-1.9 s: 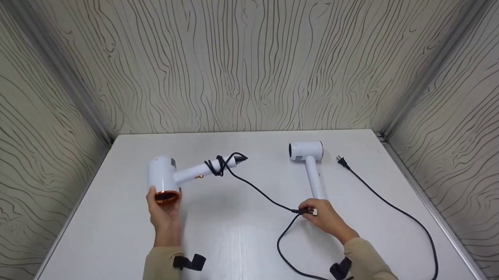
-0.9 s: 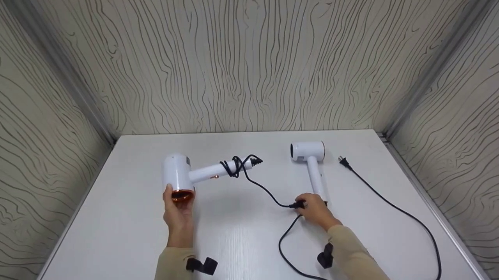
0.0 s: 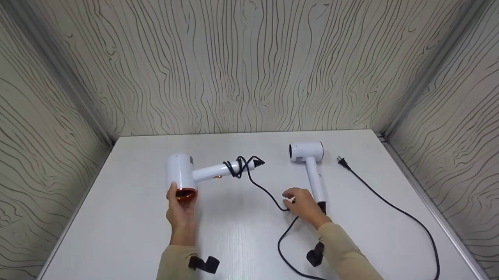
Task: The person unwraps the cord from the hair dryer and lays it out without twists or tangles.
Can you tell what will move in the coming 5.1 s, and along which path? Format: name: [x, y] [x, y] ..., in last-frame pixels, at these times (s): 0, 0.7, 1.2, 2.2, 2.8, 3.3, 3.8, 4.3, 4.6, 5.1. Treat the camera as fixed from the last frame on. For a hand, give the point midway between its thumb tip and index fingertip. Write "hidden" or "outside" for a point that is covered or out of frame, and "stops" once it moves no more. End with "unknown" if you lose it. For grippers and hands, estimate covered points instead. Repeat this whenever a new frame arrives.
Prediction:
white hair dryer: [193, 176] [193, 178] [194, 180] [195, 181] [195, 187] [191, 190] [187, 185] [185, 183] stops
black hair dryer power cord: [261, 187] [260, 189] [259, 190] [255, 192] [253, 181] [256, 176] [253, 181] [250, 193] [249, 189] [246, 195]
left hand: [179, 191] [179, 193] [180, 195] [183, 195] [184, 198] [176, 201] [172, 195] stops
right hand: [289, 206] [269, 198] [262, 197] [263, 202] [270, 192] [273, 187] [269, 195] [262, 206] [261, 211] [261, 221]

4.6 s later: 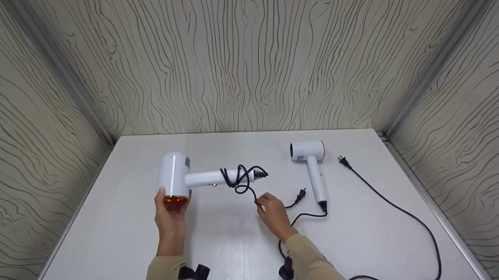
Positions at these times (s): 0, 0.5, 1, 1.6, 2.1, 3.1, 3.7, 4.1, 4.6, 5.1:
white hair dryer: [186, 180] [186, 180] [185, 178] [192, 177] [196, 177] [198, 177] [199, 178] [199, 178] [198, 181] [196, 183]
black hair dryer power cord: [250, 189] [247, 194] [256, 190] [261, 184] [263, 185] [265, 184] [266, 183] [267, 180] [266, 176] [269, 176]
left hand: [171, 192] [172, 193] [170, 191] [178, 190] [182, 190] [185, 191] [185, 191] [185, 192] [183, 191] [180, 192]
right hand: [262, 211] [262, 220] [273, 214] [280, 206] [279, 204] [272, 195] [269, 193] [273, 190] [280, 190] [281, 189]

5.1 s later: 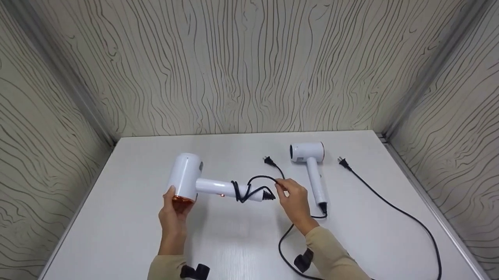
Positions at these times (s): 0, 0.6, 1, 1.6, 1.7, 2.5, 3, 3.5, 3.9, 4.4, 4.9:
black hair dryer power cord: [269, 177] [270, 189] [258, 200] [256, 209] [256, 209] [260, 206] [261, 202] [261, 197] [261, 196] [264, 193] [269, 186]
right hand: [281, 190] [277, 199] [268, 210] [266, 220] [265, 220] [266, 216] [266, 210] [265, 205] [266, 204] [271, 202] [278, 196]

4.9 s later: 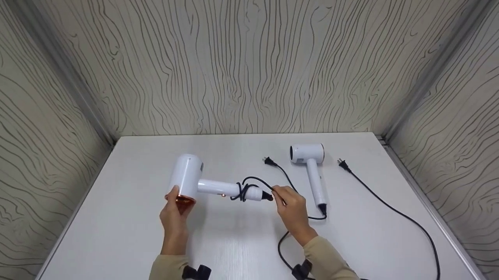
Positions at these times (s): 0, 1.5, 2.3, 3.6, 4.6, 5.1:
white hair dryer: [197, 184] [191, 176] stops
black hair dryer power cord: [269, 187] [251, 202] [241, 220] [244, 218] [243, 211] [241, 208]
left hand: [182, 195] [175, 187] stops
right hand: [278, 197] [260, 211] [250, 231] [251, 228] [246, 218] [244, 215]

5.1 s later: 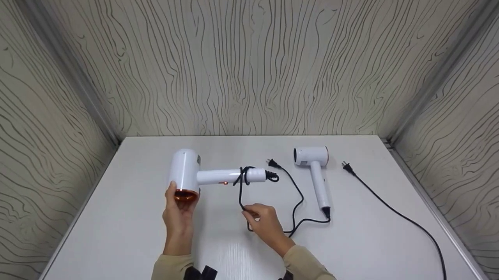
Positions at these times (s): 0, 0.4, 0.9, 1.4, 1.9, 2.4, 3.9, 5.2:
white hair dryer: [196, 177] [196, 178] [193, 180] [194, 183] [193, 184] [188, 181] [187, 173] [185, 166]
black hair dryer power cord: [245, 210] [245, 209] [254, 202] [262, 192] [268, 190] [267, 190] [239, 217] [236, 230]
left hand: [180, 188] [180, 189] [177, 191] [178, 193] [178, 192] [173, 189] [170, 184] [169, 178]
right hand: [248, 218] [249, 217] [258, 210] [268, 202] [274, 198] [274, 200] [247, 226] [244, 241]

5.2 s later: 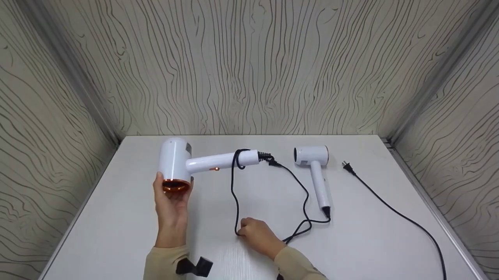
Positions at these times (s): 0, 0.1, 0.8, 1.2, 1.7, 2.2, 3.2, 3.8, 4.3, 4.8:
white hair dryer: [186, 166] [186, 166] [187, 167] [187, 167] [188, 168] [189, 168] [194, 171] stops
black hair dryer power cord: [236, 229] [237, 229] [241, 231] [243, 232] [243, 231] [243, 231] [246, 225] [246, 226] [248, 228] [251, 229]
left hand: [169, 178] [170, 177] [171, 179] [172, 179] [172, 179] [173, 181] [179, 182] [179, 184] stops
right hand: [244, 240] [244, 241] [250, 243] [252, 244] [255, 240] [262, 227] [252, 202] [244, 204] [243, 206] [247, 202]

